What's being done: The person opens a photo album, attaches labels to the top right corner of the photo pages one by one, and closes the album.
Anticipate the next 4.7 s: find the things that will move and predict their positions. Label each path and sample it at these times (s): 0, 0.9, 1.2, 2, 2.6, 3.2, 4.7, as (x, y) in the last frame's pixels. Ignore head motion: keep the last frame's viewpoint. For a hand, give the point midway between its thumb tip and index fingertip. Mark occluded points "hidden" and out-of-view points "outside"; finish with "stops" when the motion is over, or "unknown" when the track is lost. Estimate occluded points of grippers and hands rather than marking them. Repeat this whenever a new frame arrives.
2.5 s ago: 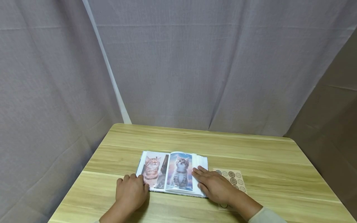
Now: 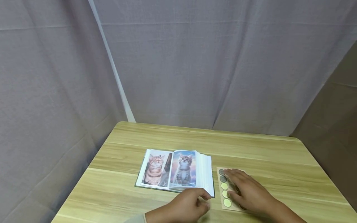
round brown sticker: (223, 178) (223, 178) (223, 178) (222, 180) (222, 180) (226, 179) (230, 183)
left hand: (215, 203) (223, 200) (226, 200) (229, 193) (227, 185) (228, 182) (232, 185)
right hand: (231, 180) (239, 181) (239, 182) (238, 183) (238, 184) (238, 184) (238, 181)

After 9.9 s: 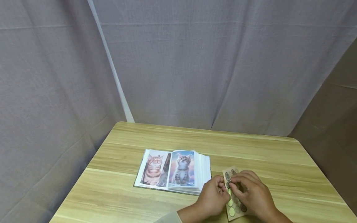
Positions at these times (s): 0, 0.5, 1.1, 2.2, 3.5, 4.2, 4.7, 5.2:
round brown sticker: (229, 185) (228, 185) (228, 185) (229, 186) (230, 184) (228, 183) (228, 181) (226, 178)
left hand: (232, 189) (232, 190) (233, 188) (230, 182) (226, 185) (227, 187) (229, 190) (221, 190)
right hand: (236, 182) (236, 182) (235, 183) (238, 189) (238, 185) (237, 184) (236, 180) (234, 177)

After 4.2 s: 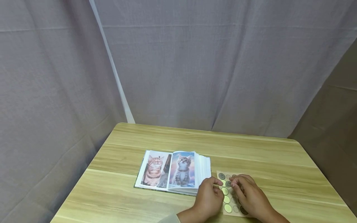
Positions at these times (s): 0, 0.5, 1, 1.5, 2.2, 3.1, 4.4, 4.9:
round brown sticker: (228, 184) (228, 182) (226, 179) (225, 177) (220, 174) (207, 169) (191, 162) (187, 161)
left hand: (227, 188) (229, 191) (221, 191) (203, 187) (189, 186) (190, 195) (191, 199) unknown
right hand: (237, 185) (236, 181) (235, 178) (234, 177) (229, 174) (216, 169) (199, 161) (196, 159)

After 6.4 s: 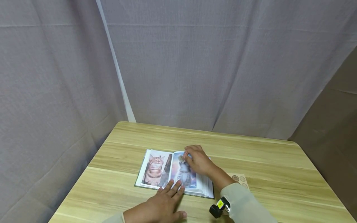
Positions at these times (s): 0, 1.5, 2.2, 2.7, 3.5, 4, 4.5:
round brown sticker: (181, 158) (176, 155) (174, 155) (173, 155) stops
right hand: (190, 157) (185, 154) (183, 153) (182, 153) (180, 152) stops

